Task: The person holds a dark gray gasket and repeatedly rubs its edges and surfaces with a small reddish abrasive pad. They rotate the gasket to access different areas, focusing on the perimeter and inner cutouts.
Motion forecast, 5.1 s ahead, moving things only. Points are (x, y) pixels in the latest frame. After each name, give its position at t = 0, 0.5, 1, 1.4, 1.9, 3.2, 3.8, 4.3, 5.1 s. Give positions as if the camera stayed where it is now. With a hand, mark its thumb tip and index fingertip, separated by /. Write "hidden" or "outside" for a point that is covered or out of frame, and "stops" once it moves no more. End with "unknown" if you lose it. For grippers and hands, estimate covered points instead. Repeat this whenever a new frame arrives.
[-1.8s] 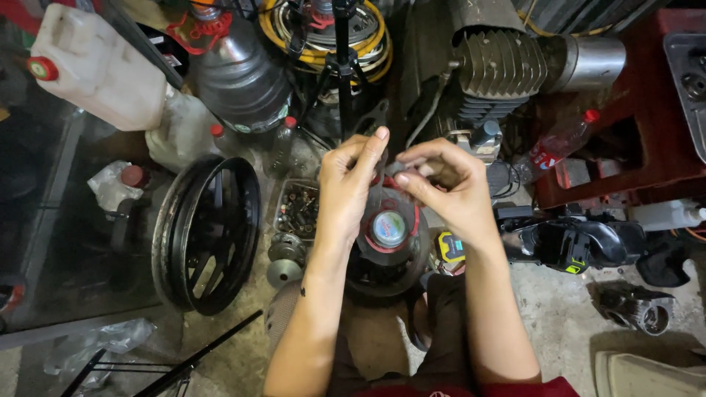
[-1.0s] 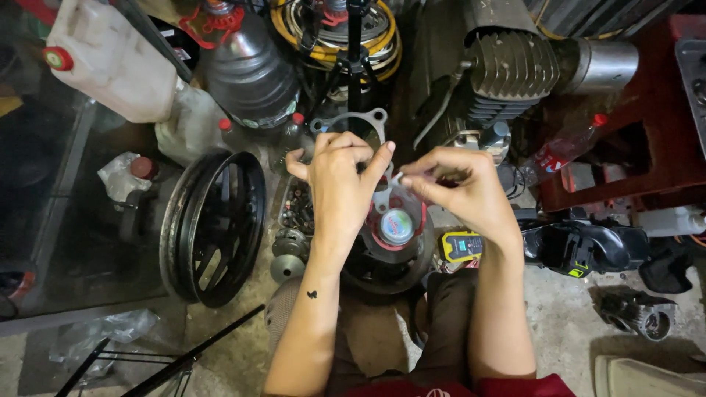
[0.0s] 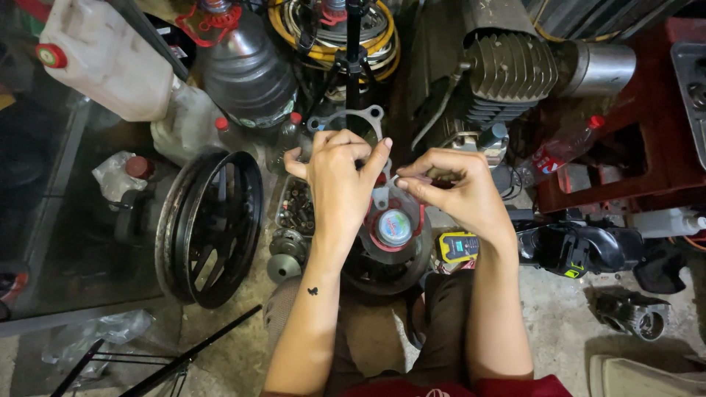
dark gray engine gasket: (352, 156) (352, 155) (356, 155) (364, 154) (372, 153) (407, 143) (405, 130) (394, 125) (400, 126)
red utility knife: (432, 179) (436, 172) (434, 169) (431, 171) (432, 180) (475, 183) (468, 168) (451, 166) (459, 162)
left hand: (388, 139)/(375, 172) (389, 137)/(374, 172) (387, 134)/(375, 174) (387, 132)/(381, 176) (392, 137)/(385, 174) (379, 132)/(403, 143) (410, 130)/(409, 138) (408, 144)/(403, 134) (404, 141)/(401, 144)
right hand: (402, 185)/(402, 178) (408, 172)/(407, 162) (406, 169)/(406, 158) (403, 174)/(407, 162) (390, 201)/(392, 165) (449, 144)/(453, 147) (458, 129)/(448, 132) (452, 144)/(444, 139) (440, 144)/(433, 148)

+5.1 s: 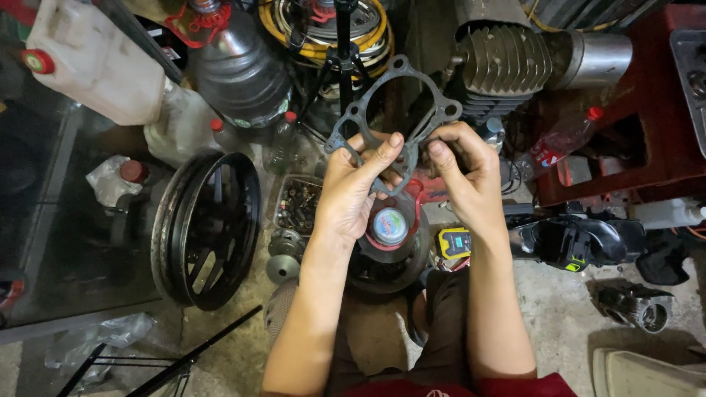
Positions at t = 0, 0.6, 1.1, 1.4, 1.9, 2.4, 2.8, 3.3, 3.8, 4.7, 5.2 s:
dark gray engine gasket: (392, 125) (392, 126) (395, 127) (394, 127) (393, 125) (392, 122) (400, 130) (402, 130) stops
red utility knife: (452, 160) (451, 165) (455, 163) (453, 165) (453, 162) (443, 186) (445, 185) (445, 185) (442, 189) (438, 191) (436, 190)
right hand: (433, 142)/(426, 146) (427, 150)/(420, 157) (436, 145)/(429, 152) (431, 149)/(426, 156) (432, 143)/(425, 148) (426, 158)/(423, 153) (440, 150)/(424, 148) (439, 151)/(425, 149) (423, 164)/(441, 159) (425, 161)/(430, 166) (426, 161)/(427, 165)

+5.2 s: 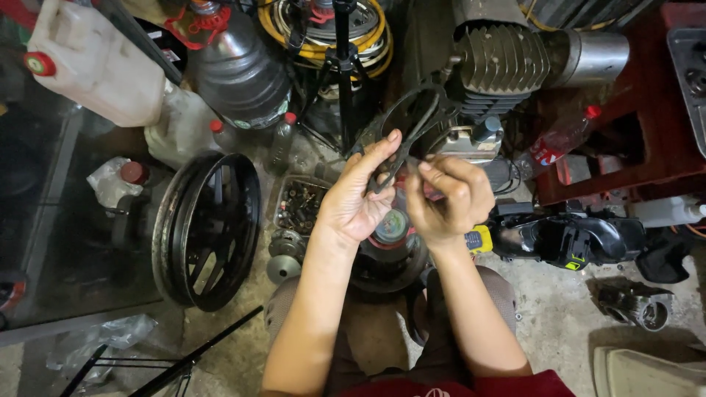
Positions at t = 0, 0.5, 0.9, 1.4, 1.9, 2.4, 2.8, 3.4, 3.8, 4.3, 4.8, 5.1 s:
dark gray engine gasket: (404, 128) (400, 128) (397, 129) (397, 130) (400, 131) (399, 132) (396, 131) (388, 131) (386, 130) (396, 131) stops
red utility knife: (434, 190) (433, 187) (434, 187) (434, 185) (438, 183) (444, 178) (444, 175) (443, 176) (447, 179) (435, 184) (449, 181) (429, 190)
right hand: (423, 160)/(424, 164) (422, 156)/(421, 163) (421, 158)/(423, 164) (422, 156)/(423, 162) (431, 152)/(426, 158) (442, 147)/(434, 157) (448, 142)/(434, 154) (446, 146)/(432, 154) (444, 152)/(439, 156) (426, 152)/(424, 161) (447, 153)/(444, 159) (420, 159)/(416, 168)

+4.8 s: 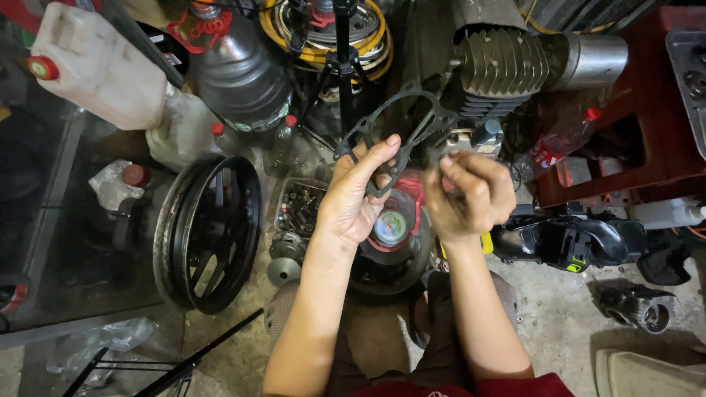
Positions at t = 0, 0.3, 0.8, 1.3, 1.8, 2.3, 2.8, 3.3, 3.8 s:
dark gray engine gasket: (397, 133) (397, 133) (399, 134) (374, 130) (374, 128) (380, 127) (352, 116) (330, 134) (342, 137)
red utility knife: (449, 183) (429, 191) (461, 173) (440, 173) (438, 180) (416, 181) (438, 169) (417, 168) (424, 185)
left hand: (395, 141)/(388, 150) (392, 139)/(386, 149) (395, 139)/(386, 150) (388, 134)/(380, 146) (387, 134)/(380, 144) (381, 131)/(375, 145) (348, 120)/(347, 136) (340, 112)/(341, 125) (345, 141)/(355, 163)
right hand: (447, 155)/(444, 161) (420, 161)/(416, 170) (435, 141)/(446, 143) (413, 151)/(414, 152) (463, 127)/(448, 109) (426, 146)/(426, 118) (444, 127)/(436, 119) (415, 130)/(403, 115) (417, 175)/(411, 178)

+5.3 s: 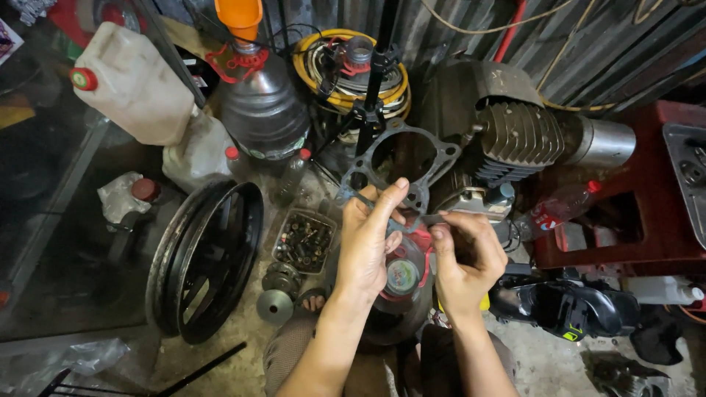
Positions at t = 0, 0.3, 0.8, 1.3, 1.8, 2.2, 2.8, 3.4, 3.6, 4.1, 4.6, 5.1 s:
dark gray engine gasket: (397, 176) (394, 176) (395, 180) (381, 172) (385, 166) (394, 165) (418, 165) (397, 160) (392, 165) (400, 168) (439, 174) (410, 191)
red utility knife: (458, 237) (457, 239) (449, 245) (455, 239) (451, 236) (444, 241) (445, 240) (442, 234) (449, 233) (468, 239) (478, 241) (470, 242)
left hand: (403, 181)/(399, 205) (402, 180)/(398, 202) (399, 181)/(397, 203) (397, 182)/(395, 203) (395, 182)/(396, 213) (409, 183)/(396, 217) (421, 186)/(404, 192) (397, 176)/(401, 184) (385, 175)/(399, 188) (386, 177)/(403, 188) (344, 169)/(384, 166) (388, 179)/(396, 199)
right hand: (435, 222)/(441, 219) (431, 225)/(439, 219) (423, 230)/(430, 226) (432, 222)/(437, 218) (429, 219)/(434, 213) (421, 217)/(427, 209) (413, 220)/(416, 213) (418, 216)/(426, 209) (426, 215)/(441, 202) (452, 229)/(439, 205) (455, 218)/(461, 211) (444, 214)/(448, 201)

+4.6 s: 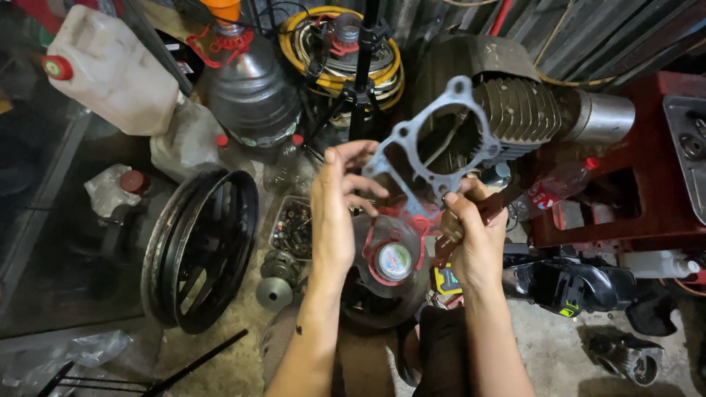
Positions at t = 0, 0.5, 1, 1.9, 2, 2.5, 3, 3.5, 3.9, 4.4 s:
dark gray engine gasket: (432, 152) (402, 171) (377, 159) (381, 161) (385, 162) (400, 161) (386, 159) (371, 154) (364, 151) (370, 153)
red utility knife: (474, 221) (466, 222) (435, 223) (434, 218) (438, 215) (436, 216) (438, 218) (470, 206) (467, 200) (474, 202)
left hand: (330, 150)/(374, 145) (377, 158)/(387, 180) (344, 163)/(367, 184) (354, 172)/(363, 194) (365, 173)/(368, 193) (394, 170)/(378, 197) (363, 158)/(369, 187) (384, 165)/(361, 164) (384, 163)/(358, 164) (386, 169)/(365, 175)
right hand: (450, 197)/(456, 190) (439, 194)/(442, 180) (420, 211)/(412, 214) (417, 203)/(409, 210) (422, 200)/(416, 205) (418, 202)/(413, 202) (421, 202)/(415, 203) (449, 188)/(452, 168) (431, 184)/(421, 178) (438, 182)/(423, 173)

